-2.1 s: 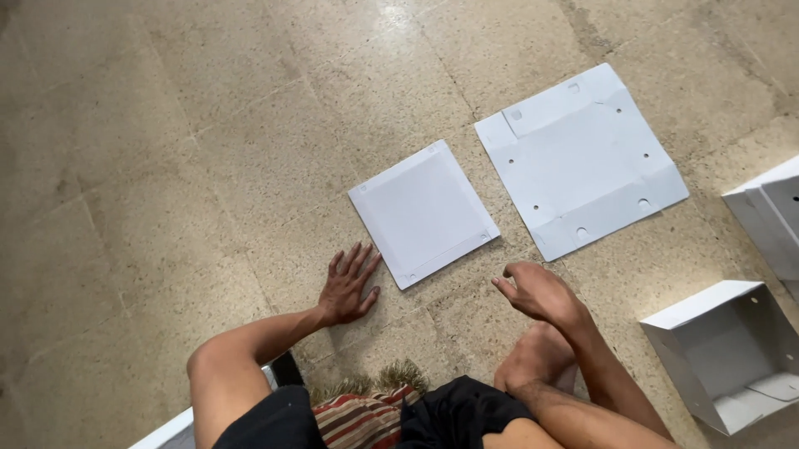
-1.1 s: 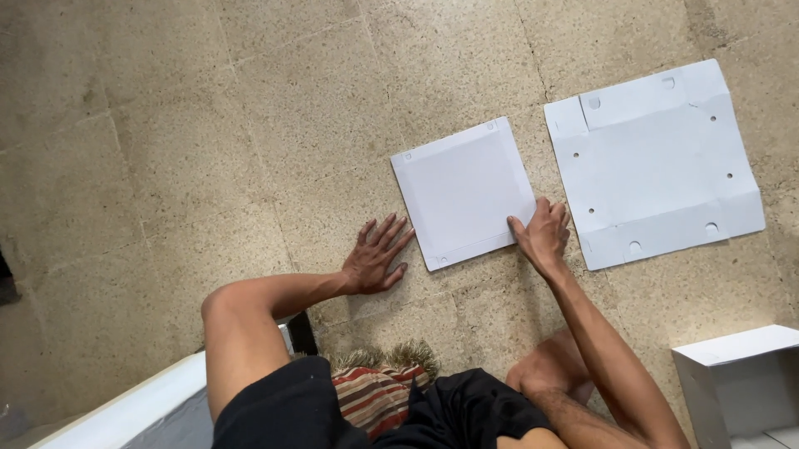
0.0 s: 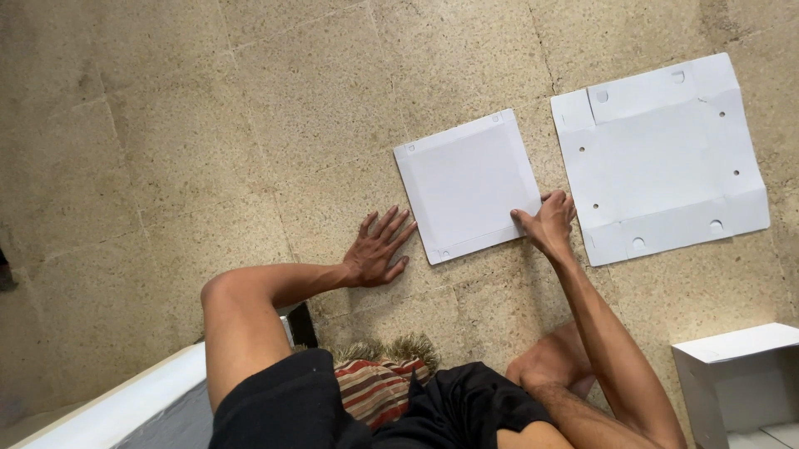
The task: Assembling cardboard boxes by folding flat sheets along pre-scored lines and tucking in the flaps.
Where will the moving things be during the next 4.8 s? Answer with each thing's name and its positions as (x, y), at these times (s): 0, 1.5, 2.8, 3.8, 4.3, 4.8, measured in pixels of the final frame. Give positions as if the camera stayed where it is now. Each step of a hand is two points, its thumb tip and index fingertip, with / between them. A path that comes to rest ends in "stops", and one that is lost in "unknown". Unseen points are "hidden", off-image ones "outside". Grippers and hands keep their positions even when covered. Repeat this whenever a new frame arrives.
square white and grey cardboard lid sheet: (469, 186) (460, 196) (741, 297) outside outside outside
open cardboard box with grey interior: (747, 390) (747, 390) (747, 390) (747, 390) (747, 390) (774, 349)
left hand: (406, 258)/(416, 223) (406, 258)/(411, 226) (407, 253)/(415, 216) outside (782, 363)/(775, 319) (748, 302)/(721, 309)
right hand: (514, 210)/(545, 198) (528, 212)/(520, 200) (765, 376)/(747, 384) outside outside outside

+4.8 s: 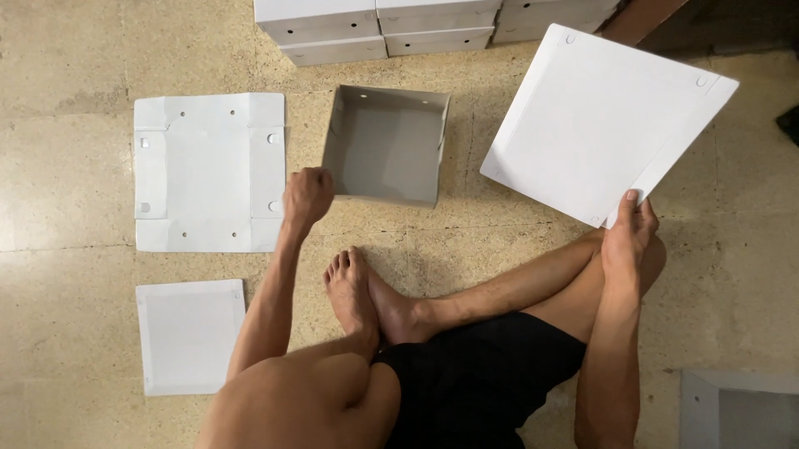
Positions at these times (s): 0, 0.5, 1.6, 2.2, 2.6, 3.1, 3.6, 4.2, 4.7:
square white and grey cardboard lid sheet: (605, 125) (476, 131) (415, 189) stops
open cardboard box with grey interior: (386, 145) (253, 191) (241, 187) stops
left hand: (322, 178)/(328, 196) (204, 219)/(208, 224) (379, 151)/(358, 127) (379, 157)/(358, 136) (379, 159)/(359, 138) (378, 155)/(363, 140) (365, 148)/(361, 138) (367, 136)/(363, 132) (374, 150)/(370, 138)
right hand: (633, 194)/(621, 185) (523, 201)/(513, 189) (444, 176)/(452, 166) (455, 145)/(474, 135) (447, 146)/(456, 134) (442, 148)/(444, 138) stops

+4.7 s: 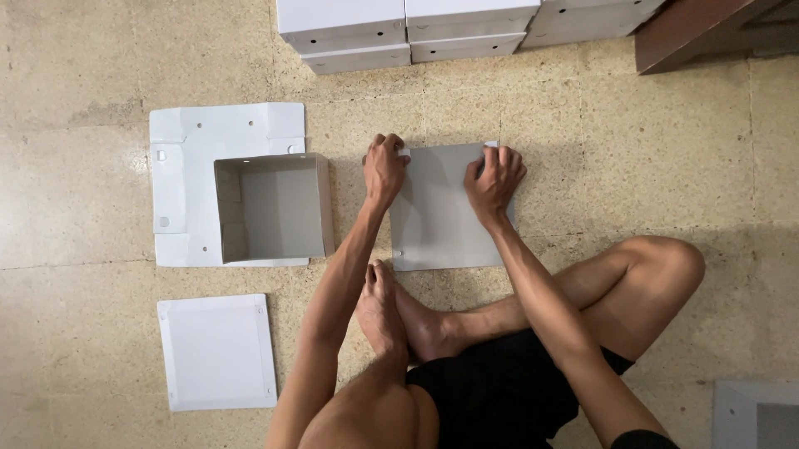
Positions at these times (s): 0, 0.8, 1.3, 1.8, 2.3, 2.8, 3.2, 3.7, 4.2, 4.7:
left hand: (406, 160)/(401, 148) (404, 162)/(404, 150) (399, 174)/(401, 177) (422, 189)/(429, 167) (436, 196)/(438, 162) (433, 197)/(433, 161) (435, 194)/(431, 160) (437, 194)/(430, 157) (410, 192)/(401, 184) (415, 205)/(395, 213)
right hand: (480, 162)/(482, 153) (489, 156)/(492, 145) (492, 167)/(491, 170) (458, 190)/(457, 169) (442, 193)/(442, 162) (440, 191)/(441, 159) (441, 188)/(448, 157) (446, 187)/(455, 158) (430, 172)/(449, 132) (429, 169)/(456, 141)

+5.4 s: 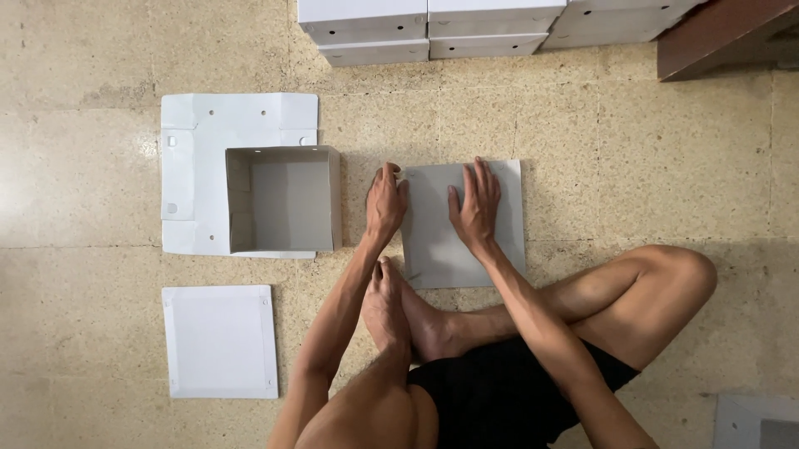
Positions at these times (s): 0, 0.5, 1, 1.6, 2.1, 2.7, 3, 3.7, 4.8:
square white and grey cardboard lid sheet: (463, 224) (462, 226) (462, 229) (465, 232) (466, 234) (467, 236) (467, 242) (464, 240) (472, 217)
left hand: (402, 184)/(396, 172) (399, 186)/(407, 170) (402, 185)/(407, 178) (419, 177)/(421, 180) (417, 182)/(422, 183) (415, 188)/(420, 185) (416, 212)/(417, 195) (444, 228)/(444, 197) (437, 231)/(415, 224)
right hand: (450, 187)/(464, 165) (488, 186)/(493, 156) (492, 182)/(493, 168) (502, 183)/(502, 178) (515, 183)/(512, 180) (513, 188)/(504, 176) (499, 212)/(497, 191) (466, 218)/(479, 190) (442, 179)/(469, 150)

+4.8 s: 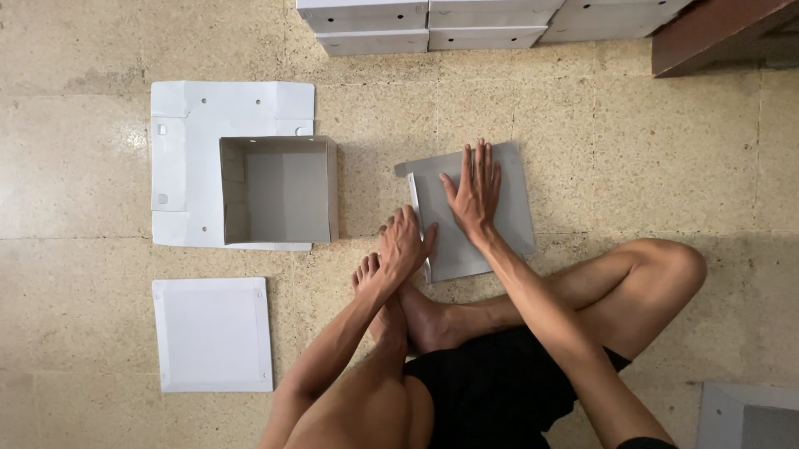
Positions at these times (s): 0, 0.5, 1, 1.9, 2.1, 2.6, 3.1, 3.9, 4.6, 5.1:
square white and grey cardboard lid sheet: (469, 213) (462, 223) (461, 227) (465, 225) (466, 226) (465, 228) (463, 225) stops
left hand: (434, 227)/(412, 220) (420, 201)/(379, 172) (409, 202)/(404, 168) (411, 172)/(417, 170) (411, 173)/(417, 172) (414, 176)/(420, 171) (418, 187)/(421, 190) (435, 194)/(445, 174) (432, 191)/(425, 167) (425, 174)/(410, 160)
right hand: (440, 175)/(467, 146) (487, 169)/(521, 151) (499, 173)/(513, 153) (501, 175)/(500, 170) (500, 175)/(500, 161) (502, 178)/(503, 170) (505, 186)/(504, 188) (470, 187)/(471, 179) (501, 193)/(507, 171) (507, 173)/(524, 169)

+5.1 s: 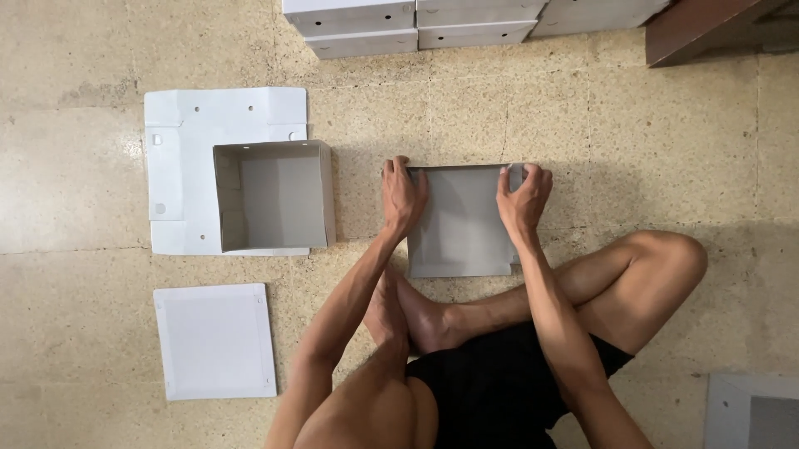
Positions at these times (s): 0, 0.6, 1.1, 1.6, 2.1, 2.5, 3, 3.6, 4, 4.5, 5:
square white and grey cardboard lid sheet: (462, 220) (470, 221) (458, 199) (465, 205) (459, 219) (459, 219) (458, 216) (455, 225) stops
left hand: (421, 174)/(405, 161) (396, 227)/(393, 220) (400, 237)/(392, 242) (420, 153)/(406, 159) (403, 183)/(398, 169) (406, 181)/(396, 172) (406, 174)/(415, 156) (405, 187)/(414, 178) (397, 199)/(408, 178) (410, 206)/(425, 179) (403, 206)/(414, 178)
right hand: (503, 172)/(521, 167) (519, 160)/(524, 148) (542, 187)/(549, 180) (511, 150)/(524, 155) (506, 172)/(514, 160) (506, 172)/(514, 155) (507, 168)/(498, 153) (500, 178)/(490, 171) (487, 201)/(484, 173) (450, 206)/(463, 174) (460, 206)/(487, 172)

